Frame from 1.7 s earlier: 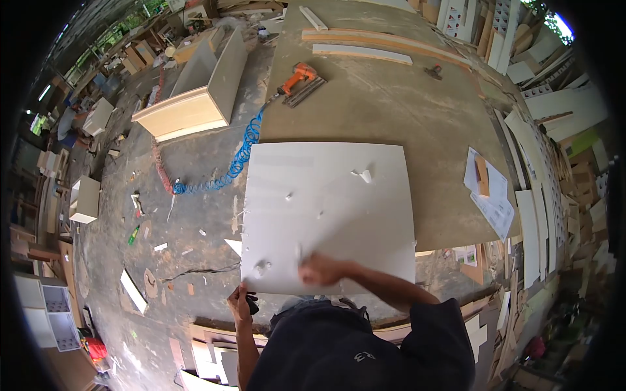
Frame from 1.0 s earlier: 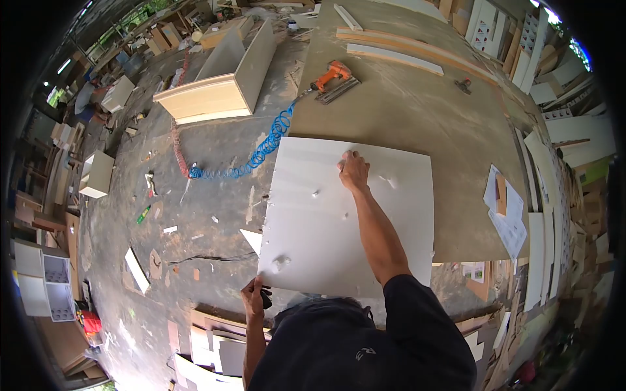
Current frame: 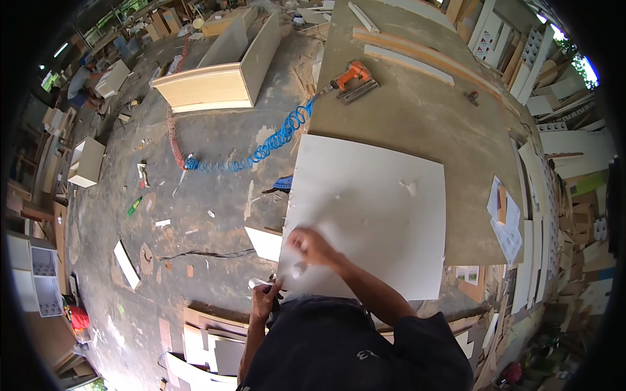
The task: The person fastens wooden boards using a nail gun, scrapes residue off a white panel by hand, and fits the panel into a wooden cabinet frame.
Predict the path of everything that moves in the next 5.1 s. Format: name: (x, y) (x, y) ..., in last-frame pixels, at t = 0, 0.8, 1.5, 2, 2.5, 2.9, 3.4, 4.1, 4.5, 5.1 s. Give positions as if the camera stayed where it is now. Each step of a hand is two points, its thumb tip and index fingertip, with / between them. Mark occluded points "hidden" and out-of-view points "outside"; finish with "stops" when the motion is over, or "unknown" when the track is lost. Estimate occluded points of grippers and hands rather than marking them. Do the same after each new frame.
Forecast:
right hand: (296, 243)/(298, 240) (342, 196)/(346, 194) (299, 235)/(300, 231) (345, 199)/(349, 192) (348, 199)/(346, 196) (277, 276)/(276, 272) (330, 204)/(335, 197) (284, 226)/(282, 225) (290, 217)/(290, 211) (291, 209)/(289, 206)

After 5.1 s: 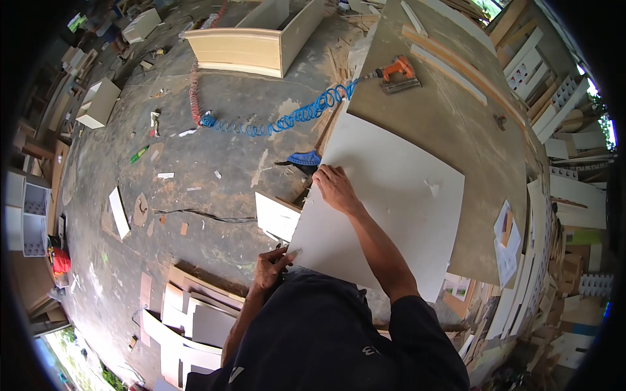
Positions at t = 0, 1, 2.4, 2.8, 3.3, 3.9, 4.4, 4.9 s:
small black hand tool: (277, 256) (275, 257) (245, 296) (251, 276) (273, 250) (276, 251) (282, 260) (283, 269)
large sheet of translucent protective film: hidden hidden hidden hidden (340, 231) (319, 236) (348, 227) (384, 221)
left hand: (293, 255)/(291, 250) (293, 255)/(289, 249) (251, 298)/(246, 302) (257, 272)/(255, 272) (282, 249)/(285, 253) (287, 250)/(289, 257) stops
right hand: (318, 181)/(316, 178) (322, 177)/(321, 173) (319, 225)/(315, 213) (312, 244)/(316, 239) (318, 242)/(320, 238) (322, 242)/(324, 237) (366, 221)/(375, 217) (399, 232)/(399, 233)

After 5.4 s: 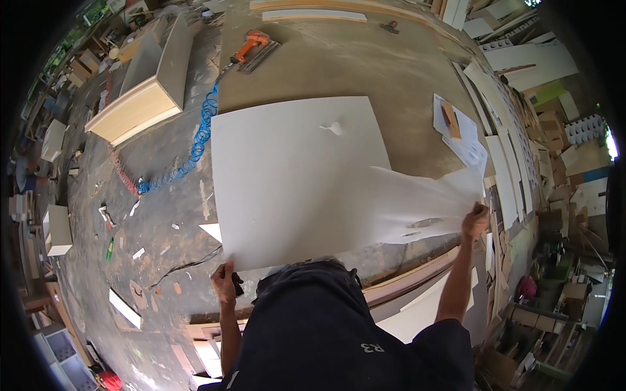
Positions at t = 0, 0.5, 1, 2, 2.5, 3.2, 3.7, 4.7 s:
large sheet of translucent protective film: (425, 202) (484, 251) (411, 308) hidden hidden hidden hidden hidden
right hand: (477, 203)/(478, 207) (492, 278)/(498, 283) (434, 309)/(433, 311) (292, 166)/(295, 161) (294, 163)/(295, 158) (339, 132)/(339, 129) (296, 147)/(297, 145) (301, 143)/(301, 145)

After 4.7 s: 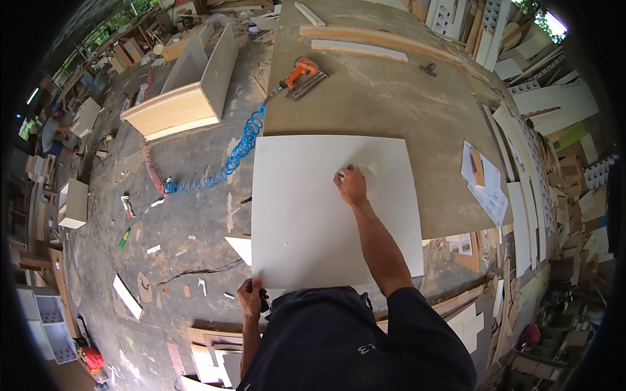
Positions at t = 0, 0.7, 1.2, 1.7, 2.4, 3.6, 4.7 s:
small scrap of protective film: (368, 169) (357, 172) (464, 259) hidden hidden hidden hidden
right hand: (340, 177)/(340, 178) (358, 179)/(363, 175) (489, 252)/(488, 253) (369, 191)/(372, 190) (341, 184)/(344, 185) (346, 182)/(347, 181) (350, 184)/(351, 185)

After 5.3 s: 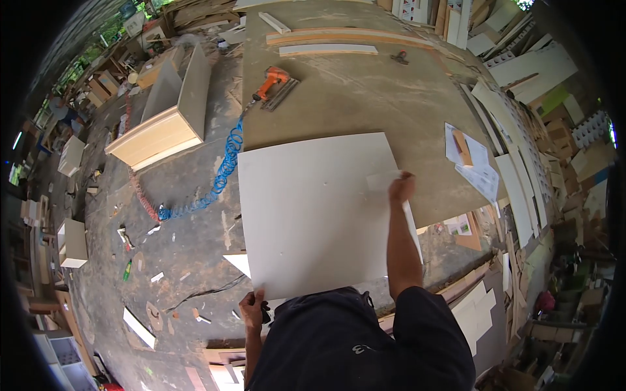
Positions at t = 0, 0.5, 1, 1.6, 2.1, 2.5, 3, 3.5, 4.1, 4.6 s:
small black hand tool: (265, 311) (256, 312) (248, 243) stops
left hand: (261, 289)/(264, 294) (253, 287)/(251, 292) (284, 244)/(270, 231) (287, 245)/(271, 231) (286, 245)/(271, 231) (287, 245)/(271, 230) (287, 245)/(271, 230) (287, 245)/(272, 231) (287, 245)/(272, 230) (280, 245)/(269, 230)
right hand: (402, 179)/(404, 174) (503, 227)/(501, 228) (344, 193)/(345, 189) (388, 190)/(389, 187) (345, 199)/(354, 195) (347, 196)/(353, 195) (351, 196)/(353, 194) (367, 195)/(366, 193) (479, 244)/(485, 244) (311, 232)/(315, 206)

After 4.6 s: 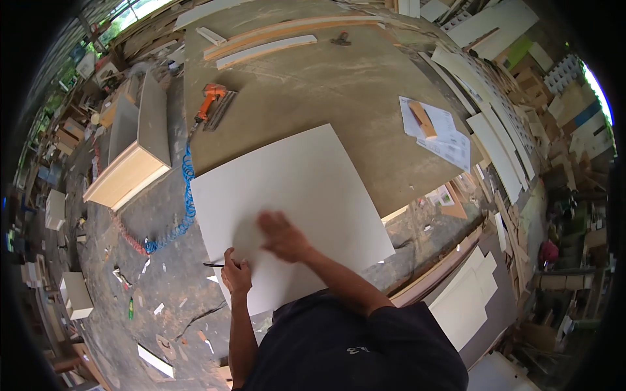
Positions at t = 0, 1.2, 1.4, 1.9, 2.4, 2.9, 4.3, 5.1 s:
right hand: (270, 244)/(269, 218) (315, 164)/(320, 164) (315, 161)/(317, 162) (320, 161)/(321, 160) (388, 147)/(397, 139) (314, 155)/(320, 156) (336, 148)/(335, 146) (317, 150)/(318, 151)

